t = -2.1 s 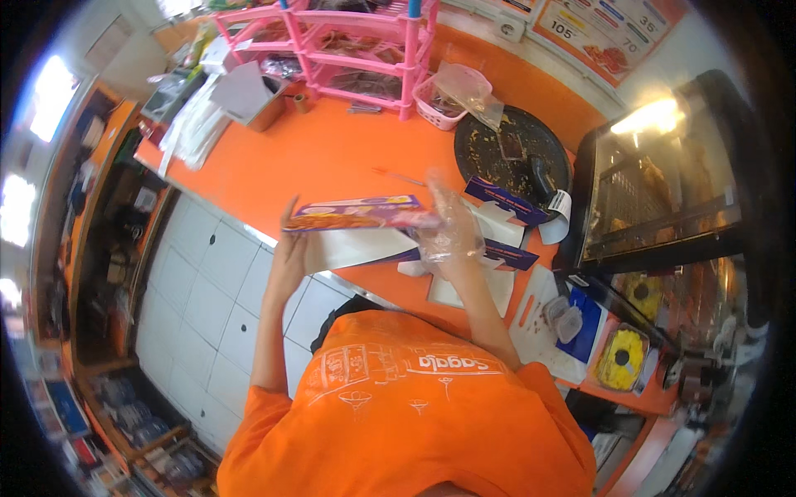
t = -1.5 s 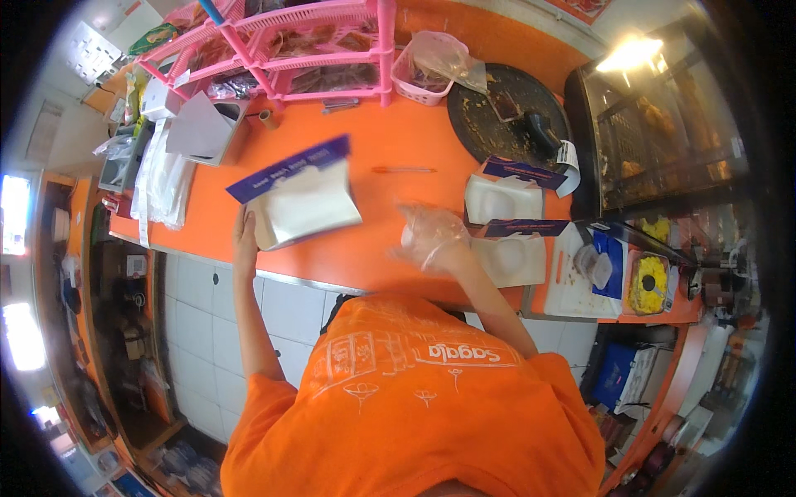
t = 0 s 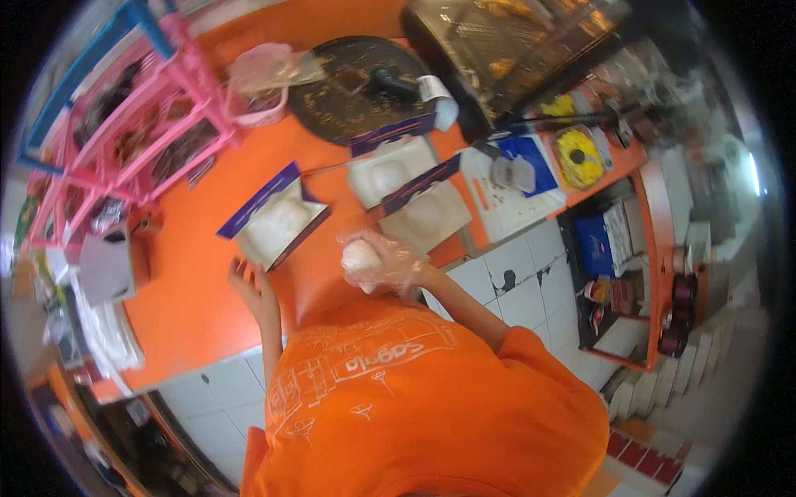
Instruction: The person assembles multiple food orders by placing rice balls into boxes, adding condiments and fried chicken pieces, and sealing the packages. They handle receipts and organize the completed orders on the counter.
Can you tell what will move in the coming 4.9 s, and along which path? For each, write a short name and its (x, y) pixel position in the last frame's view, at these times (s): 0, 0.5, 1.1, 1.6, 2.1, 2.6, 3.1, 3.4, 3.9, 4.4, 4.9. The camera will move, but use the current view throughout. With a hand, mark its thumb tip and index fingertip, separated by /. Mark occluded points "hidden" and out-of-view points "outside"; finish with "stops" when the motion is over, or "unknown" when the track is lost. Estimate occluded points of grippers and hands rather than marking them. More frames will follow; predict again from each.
purple printed takeaway box: (527, 165) (527, 165) (565, 156) (563, 188) (449, 226) (328, 334) (287, 299) (327, 267) (320, 258) (327, 261) (327, 261)
wrapped white rice ball: (361, 258) (342, 266) (345, 251) (344, 251) (344, 251) (344, 251) (350, 256) (321, 277) (339, 260) stops
small lidded plastic sauce cup: (522, 175) (522, 175) (522, 175) (522, 175) (522, 175) (522, 175) (522, 175) (522, 175) (525, 179) (429, 227) (395, 237)
left hand: (258, 268)/(235, 259) (350, 255)/(340, 243) (376, 255)/(352, 251) (524, 236)/(524, 217) (410, 273)/(397, 268) (269, 343)/(277, 332) (253, 330)/(246, 320) (300, 303)/(288, 294) (296, 288)/(287, 285) (402, 256)/(390, 263) (394, 253)/(385, 264)
right hand: (350, 277)/(347, 240) (540, 176)/(547, 173) (561, 173)/(590, 150) (580, 207)/(596, 172) (492, 206)/(488, 162) (374, 296)/(351, 285) (352, 267)/(336, 235) (330, 293)/(329, 249) (498, 179)/(509, 156) (430, 247)/(415, 202) (404, 249)/(380, 216)

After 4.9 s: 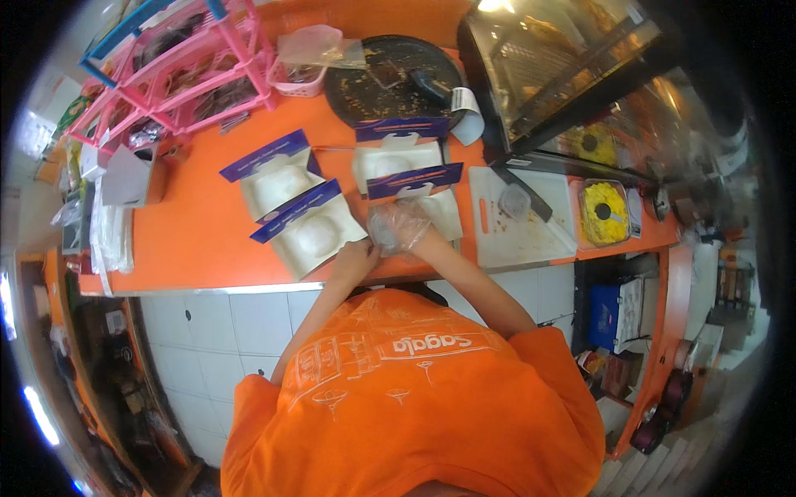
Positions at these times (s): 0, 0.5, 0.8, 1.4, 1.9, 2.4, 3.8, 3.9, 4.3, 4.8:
small lidded plastic sauce cup: (384, 231) (389, 234) (294, 255) (293, 253) stops
small lidded plastic sauce cup: (514, 201) (514, 201) (514, 201) (514, 201) (516, 202) (248, 197) (262, 185) stops
left hand: (380, 246)/(370, 255) (335, 249)/(326, 255) (289, 265)/(282, 253) (282, 262)/(275, 249) (236, 214)/(237, 211) (256, 205)/(260, 198) (185, 227)/(184, 213) (157, 241)/(156, 226) (555, 162)/(543, 135) (597, 145)/(586, 107)
right hand: (392, 246)/(379, 208) (403, 253)/(383, 218) (304, 281)/(285, 238) (316, 261)/(302, 241) (504, 211)/(520, 181) (267, 219)/(247, 179) (339, 164)/(335, 147) (478, 145)/(465, 135) (643, 214)/(637, 212) (645, 185)/(642, 181)

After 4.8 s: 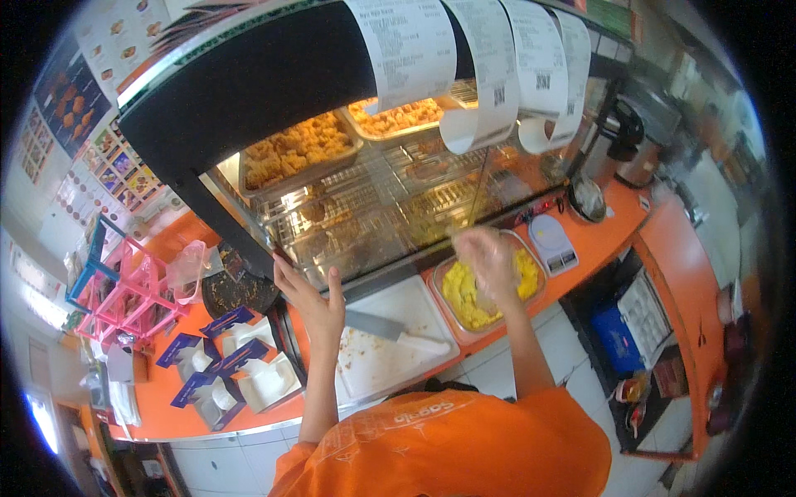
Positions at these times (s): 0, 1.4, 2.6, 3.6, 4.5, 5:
white paper order receipt: (408, 47) (257, 252) (194, 446) (213, 407) (204, 416) (203, 443)
handful of fried chicken pieces: hidden hidden (185, 384) (205, 352) (202, 377) (199, 382)
sliding glass door of food warmer: (361, 199) (509, 164) stops
left hand: (327, 269)/(275, 254) (277, 296)/(231, 254) (186, 425)/(174, 412) (214, 384)/(213, 381) (200, 393)/(201, 384) (196, 418)/(199, 415)
right hand: (460, 244)/(459, 241) (376, 101)/(384, 68) (198, 390)/(186, 380) (209, 357)/(213, 352) (210, 369)/(212, 365) (207, 373)/(212, 370)

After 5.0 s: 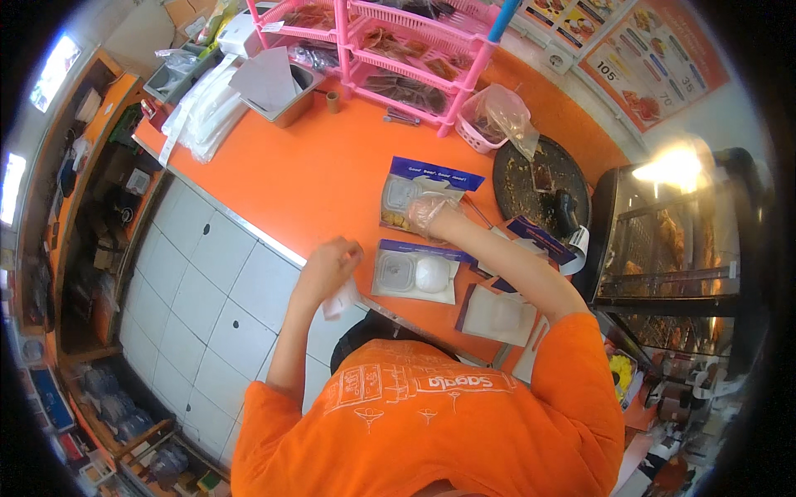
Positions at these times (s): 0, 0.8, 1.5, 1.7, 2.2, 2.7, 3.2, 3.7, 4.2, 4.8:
white paper order receipt: (341, 298) (360, 332) (372, 339) (375, 337) (339, 333) (549, 332) (604, 353) (614, 346) (611, 349) (587, 340)
small black scoop cup: hidden hidden hidden hidden hidden (609, 377) (623, 357) (613, 369) (602, 378) (603, 383)
left hand: (358, 260)/(360, 256) (371, 299)/(370, 293) (385, 299)/(370, 285) (376, 292)/(368, 280) (363, 306)/(331, 305) (550, 320)/(550, 316) (593, 371)/(608, 336) (599, 369)/(615, 330) (601, 356)/(608, 325) (582, 342)/(574, 319)
right hand: (420, 222)/(422, 221) (381, 300)/(380, 276) (402, 299)/(393, 283) (437, 305)/(431, 297) (574, 325)/(571, 317) (610, 385)/(617, 382) (616, 366)/(628, 356) (600, 368)/(614, 366) (595, 374)/(605, 373) (603, 381)/(601, 377)

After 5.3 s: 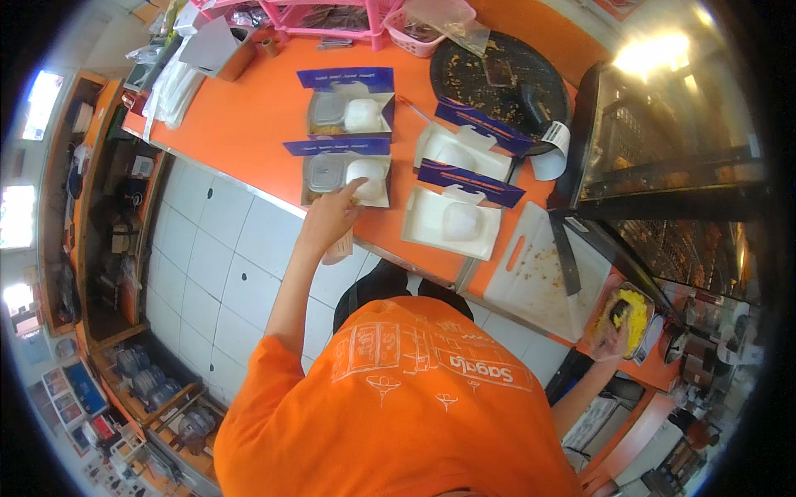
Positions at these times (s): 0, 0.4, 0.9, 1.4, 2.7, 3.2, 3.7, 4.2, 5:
white paper order receipt: (338, 246) (385, 252) (386, 264) (381, 268) (378, 272) (361, 273) (360, 269) (368, 281) (501, 315)
small black scoop cup: (618, 312) (406, 196) (382, 189) (382, 189) (378, 170) (384, 183) (373, 192) (453, 221) (612, 321)
left hand: (365, 205)/(363, 194) (390, 219)/(389, 199) (392, 241)/(390, 206) (391, 245)/(388, 208) (385, 245)/(389, 207) (374, 230)/(371, 200) (366, 226)/(363, 209) (383, 255)/(376, 247) (519, 301)/(520, 295)
right hand: (622, 313)/(616, 303) (408, 188)/(403, 190) (407, 198)/(383, 185) (400, 200)/(381, 192) (402, 187)/(390, 160) (405, 202)/(394, 171) (396, 208)/(384, 183) (459, 246)/(458, 220) (602, 315)/(616, 319)

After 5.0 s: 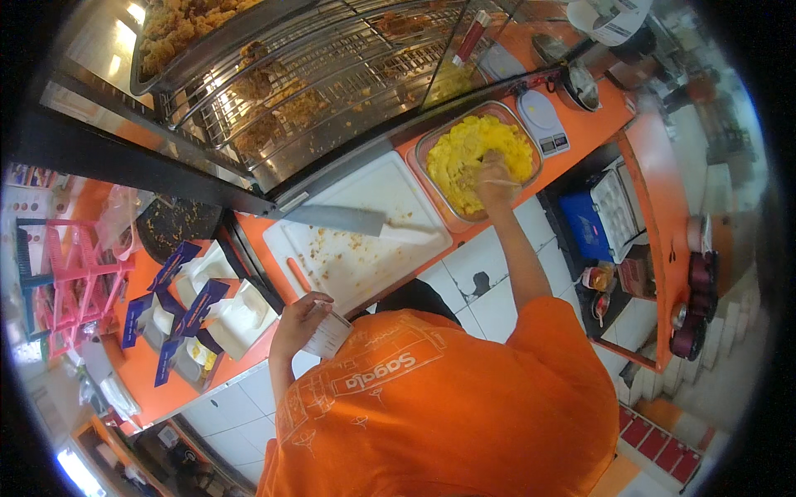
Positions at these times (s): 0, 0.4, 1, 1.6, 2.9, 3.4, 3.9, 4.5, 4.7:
white paper order receipt: (328, 334) (312, 329) (285, 336) (173, 362) (196, 349) (158, 396) (143, 383) (183, 359) (175, 350)
small black scoop cup: (489, 160) (499, 162) (485, 158) (405, 202) (149, 328) (133, 333) (127, 339) (467, 176) (383, 264)
left hand: (329, 308)/(329, 301) (307, 302)/(308, 295) (277, 310)/(279, 304) (153, 351)/(149, 344) (190, 339)/(188, 322) (145, 382)/(138, 372) (152, 396)/(145, 392) (173, 361)/(168, 353) (166, 356)/(160, 347)
right hand: (475, 168)/(491, 153) (477, 163)/(488, 159) (477, 165)/(483, 168) (424, 196)/(426, 178) (183, 295)/(171, 297) (170, 297)/(156, 296) (179, 303)/(170, 295) (461, 156)/(465, 147) (250, 228)/(248, 216)

